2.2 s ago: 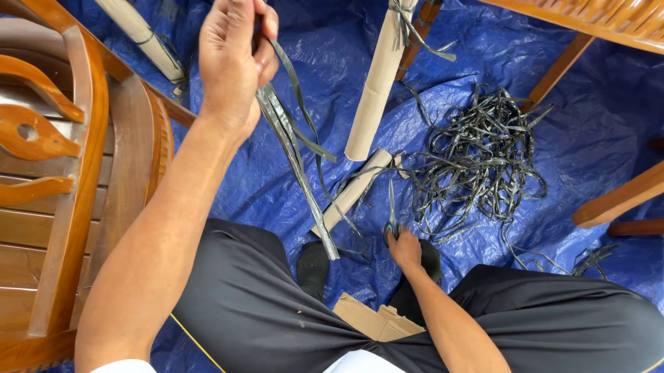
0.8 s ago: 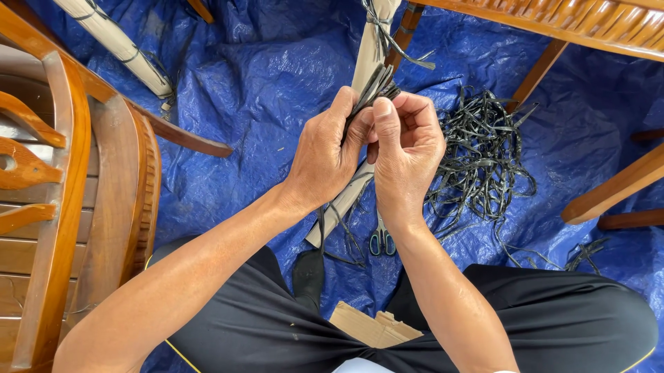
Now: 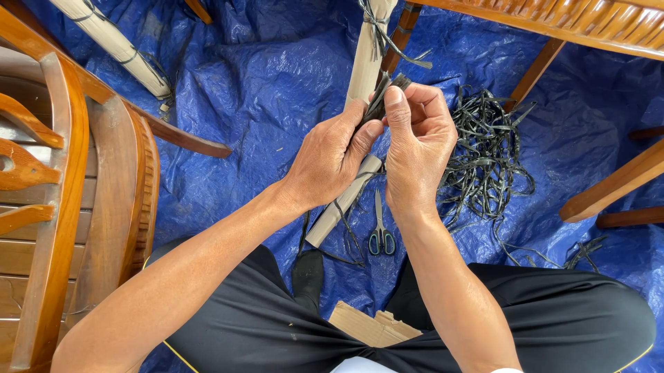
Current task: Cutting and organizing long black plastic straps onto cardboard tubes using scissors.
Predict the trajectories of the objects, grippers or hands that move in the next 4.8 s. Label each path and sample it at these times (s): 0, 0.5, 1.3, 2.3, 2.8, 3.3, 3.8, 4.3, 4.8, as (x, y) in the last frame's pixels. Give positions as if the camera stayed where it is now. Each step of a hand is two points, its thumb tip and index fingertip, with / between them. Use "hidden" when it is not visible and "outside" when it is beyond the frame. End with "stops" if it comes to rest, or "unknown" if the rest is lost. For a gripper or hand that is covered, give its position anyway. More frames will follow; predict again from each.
bundle of black plastic straps: (368, 114) (367, 112) (365, 120) (342, 105) (279, 85) (340, 143) (305, 117) (267, 110) (263, 112)
scissors with black and teal handles: (381, 227) (381, 227) (381, 227) (381, 227) (381, 227) (381, 227) (381, 227) (379, 225) (363, 225)
left hand: (379, 124)/(375, 116) (375, 125)/(378, 118) (352, 99)/(354, 58) (317, 57)/(315, 59) (163, 4)/(171, 25) (380, 142)/(364, 115) (338, 106)/(326, 103) (295, 89)/(298, 81) (293, 86)/(295, 80)
right hand: (395, 92)/(393, 96) (379, 95)/(357, 87) (372, 102)/(356, 118) (362, 110)/(355, 145) (375, 137)/(377, 167) (359, 136)/(354, 142) (416, 142)/(410, 143) (373, 243)/(385, 234) (364, 230)/(359, 233)

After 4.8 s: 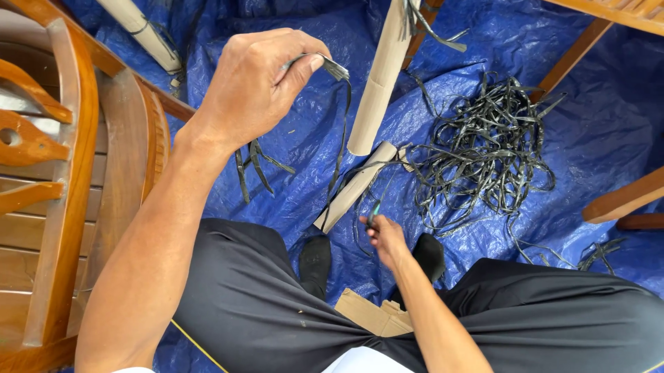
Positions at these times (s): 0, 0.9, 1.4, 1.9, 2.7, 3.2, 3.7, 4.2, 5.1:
bundle of black plastic straps: (285, 88) (292, 97) (298, 125) (313, 147) (305, 106) (339, 110) (358, 116) (361, 116) (320, 83)
scissors with black and teal handles: (375, 212) (352, 156) (364, 169) (375, 179) (392, 205) (392, 217) stops
left hand: (320, 62)/(322, 54) (336, 80)/(342, 79) (350, 103)/(375, 91) (363, 114)/(363, 132) (325, 29)/(338, 46) (368, 71)/(377, 81) (387, 90)/(393, 114) (382, 87)/(385, 115) outside/(262, 13)
right hand: (376, 218)/(370, 221) (360, 202)/(321, 201) (365, 229)/(327, 216) (372, 251)/(339, 242) (383, 198)/(389, 193) (385, 80)/(388, 72) (419, 59)/(410, 57) (419, 71)/(427, 46) (341, 109)/(334, 137)

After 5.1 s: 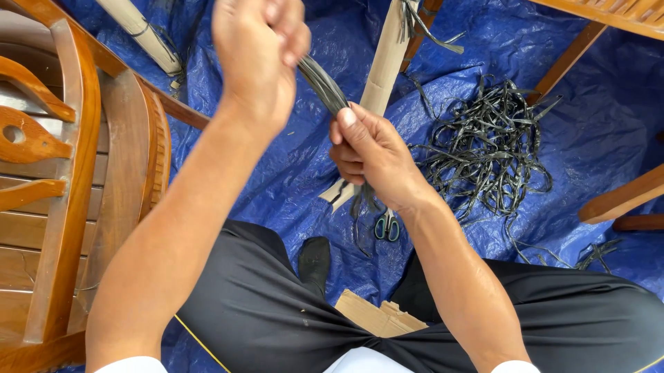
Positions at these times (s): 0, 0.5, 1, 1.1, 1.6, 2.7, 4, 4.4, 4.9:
bundle of black plastic straps: (324, 87) (298, 65) (342, 6) (340, 22) (332, 84) (341, 81) (343, 112) (345, 112) (362, 145)
scissors with black and teal handles: (388, 216) (388, 216) (388, 216) (388, 216) (388, 216) (385, 219) (398, 162) (402, 165) (416, 177)
short cardboard tube: (342, 191) (379, 184) (391, 206) stops
right hand: (345, 112)/(338, 140) (380, 125)/(377, 161) (420, 40)/(422, 90) (408, 46)/(415, 87) (409, 62)/(401, 94) (379, 237)/(394, 233) (407, 215)/(362, 214) (418, 224)/(365, 224) (451, 250)/(372, 258)

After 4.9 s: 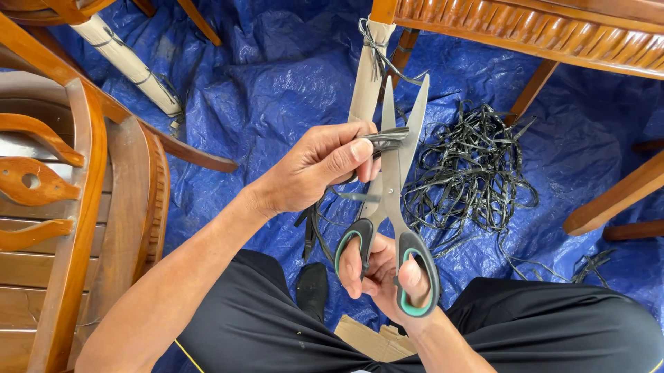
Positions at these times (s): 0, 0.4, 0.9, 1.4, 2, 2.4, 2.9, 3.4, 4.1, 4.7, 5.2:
bundle of black plastic straps: (337, 171) (335, 174) (277, 126) (285, 112) (331, 129) (343, 143) (348, 126) (352, 147) (353, 153) (352, 147) (347, 128)
scissors with black and teal handles: (391, 197) (388, 190) (394, 219) (389, 226) (378, 243) stops
left hand: (363, 147)/(368, 174) (364, 139)/(365, 163) (268, 56)/(279, 91) (284, 67)/(294, 94) (336, 94)/(348, 112) (346, 93)/(368, 96) (373, 108)/(369, 120) (372, 117)/(388, 139) (371, 128)/(377, 160) (374, 132)/(378, 154) (355, 103)/(359, 127)
right hand: (421, 262)/(356, 274) (425, 236)/(366, 264) (378, 229)/(384, 237) (382, 223)/(388, 218) (353, 130)/(349, 124) (377, 116)/(369, 118) (386, 116)/(385, 109) (386, 111)/(387, 113) (377, 122)/(378, 78) (371, 127)/(375, 90) (364, 137)/(355, 132)

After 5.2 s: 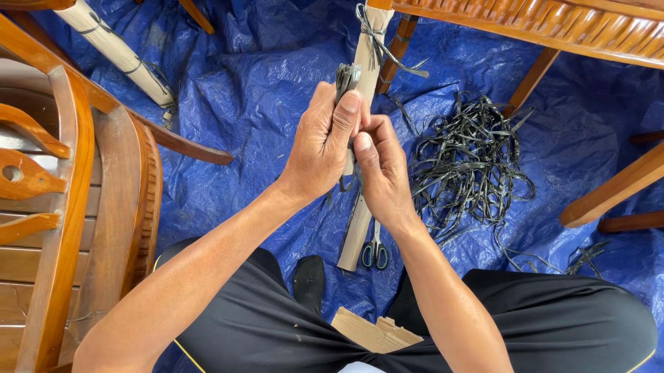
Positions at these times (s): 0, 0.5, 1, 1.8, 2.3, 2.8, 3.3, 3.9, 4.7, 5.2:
bundle of black plastic straps: (344, 124) (334, 134) (291, 120) (339, 156) (314, 139) (309, 142) (317, 142) (318, 164) (322, 181) (252, 127)
scissors with black and teal handles: (376, 241) (376, 241) (376, 241) (376, 241) (373, 244) (373, 247) (363, 236) (374, 194) (385, 218) (386, 231)
left hand: (354, 98)/(357, 123) (304, 58)/(323, 101) (164, 13)/(195, 47) (397, 177)/(377, 148) (355, 132)/(343, 124) (350, 131)/(339, 127) (355, 128)/(349, 123) (367, 153)/(362, 145) (369, 183)/(368, 191) (214, 38)/(248, 58)
right hand: (362, 134)/(353, 128) (345, 139)/(335, 163) (373, 165)/(372, 195) (377, 159)/(377, 166) (376, 250)/(386, 241) (366, 263)/(375, 268) (364, 275)/(342, 266) (379, 243)/(353, 238) (392, 277)/(362, 286) (370, 243)/(376, 250)

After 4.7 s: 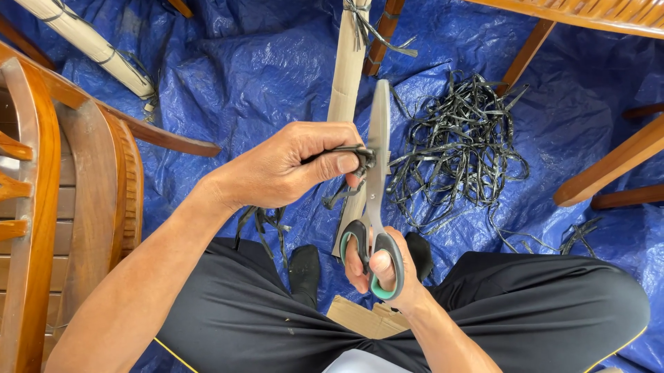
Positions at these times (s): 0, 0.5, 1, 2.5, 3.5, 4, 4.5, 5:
bundle of black plastic straps: (309, 164) (230, 108) (268, 106) (310, 116) (317, 119) (269, 109) (345, 141) (298, 120)
scissors with black and teal handles: (375, 197) (381, 215) (354, 240) stops
left hand: (358, 163)/(358, 173) (178, 8)/(219, 32) (277, 46)/(288, 58) (344, 82)/(360, 95) (308, 68)/(326, 108) (155, 1)/(169, 37) (365, 152)/(353, 78) (336, 118)/(326, 110)
right hand: (387, 260)/(358, 271) (367, 229)/(373, 235) (376, 189)/(386, 179) (334, 105)/(341, 92) (331, 130)/(310, 141) (363, 147)/(366, 179) (351, 139)/(358, 149) (403, 185)/(406, 188)

